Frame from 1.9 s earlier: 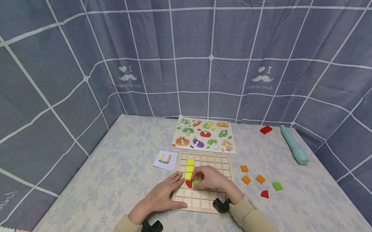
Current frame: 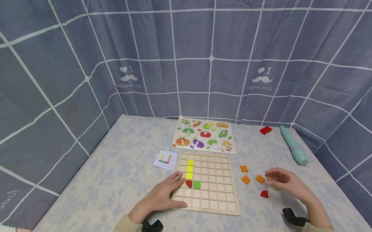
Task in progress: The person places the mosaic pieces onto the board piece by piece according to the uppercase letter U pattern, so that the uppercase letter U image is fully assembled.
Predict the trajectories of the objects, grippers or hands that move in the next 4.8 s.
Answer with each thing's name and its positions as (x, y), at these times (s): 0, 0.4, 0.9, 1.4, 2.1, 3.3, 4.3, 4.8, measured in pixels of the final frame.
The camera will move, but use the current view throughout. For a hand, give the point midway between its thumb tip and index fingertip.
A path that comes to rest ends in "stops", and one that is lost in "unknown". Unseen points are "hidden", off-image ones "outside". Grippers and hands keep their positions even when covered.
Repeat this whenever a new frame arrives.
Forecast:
green square tile: (277, 189) (277, 189) (277, 189) (277, 189) (277, 189) (275, 184) (242, 172) (219, 174)
right hand: (265, 177) (274, 179) (277, 181) (279, 184) (279, 187) (274, 185) (242, 174) (218, 177)

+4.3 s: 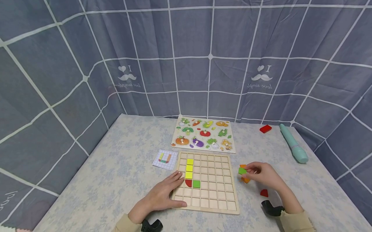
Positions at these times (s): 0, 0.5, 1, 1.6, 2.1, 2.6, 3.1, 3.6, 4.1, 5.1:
green square tile: (242, 171) (219, 173) (207, 180) (206, 183) stops
right hand: (242, 173) (218, 176) (206, 183) (204, 185) (203, 187) (215, 177) (248, 168) (260, 183) (263, 191) (261, 193)

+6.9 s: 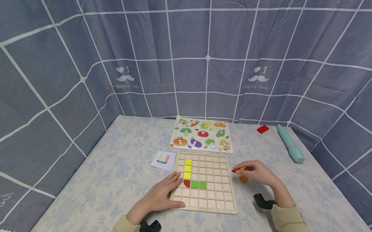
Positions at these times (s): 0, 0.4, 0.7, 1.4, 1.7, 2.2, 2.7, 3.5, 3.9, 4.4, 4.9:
red quarter-circle tile: (235, 170) (217, 174) (211, 179) (210, 185) stops
right hand: (234, 172) (217, 175) (212, 180) (210, 185) (209, 185) (209, 185) (221, 174) (253, 163) (256, 169) (257, 174) (255, 177)

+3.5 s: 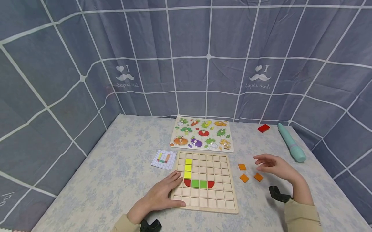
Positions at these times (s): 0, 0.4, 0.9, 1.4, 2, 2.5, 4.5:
orange square tile: (258, 177) (258, 177) (258, 177) (258, 177) (258, 176) (257, 174) (211, 177)
right hand: (254, 163) (257, 168) (258, 173) (255, 176) (256, 177) (256, 177) (209, 178)

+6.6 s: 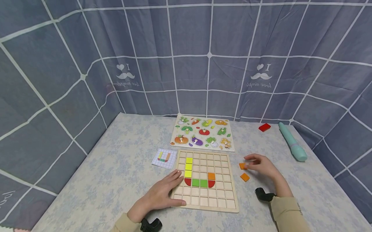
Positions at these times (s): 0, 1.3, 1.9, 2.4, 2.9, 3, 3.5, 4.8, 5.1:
orange square tile: (243, 166) (243, 166) (242, 165) (230, 162) (218, 168) (216, 169) (213, 169) stops
right hand: (242, 163) (242, 166) (241, 165) (230, 162) (218, 168) (216, 170) (213, 171) stops

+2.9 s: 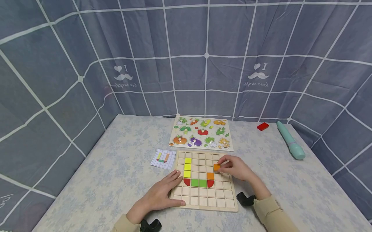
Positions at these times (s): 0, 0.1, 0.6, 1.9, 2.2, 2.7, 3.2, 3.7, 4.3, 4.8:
right hand: (216, 168) (215, 169) (212, 171) (211, 170) (210, 170) (219, 165) (237, 169) (242, 174) stops

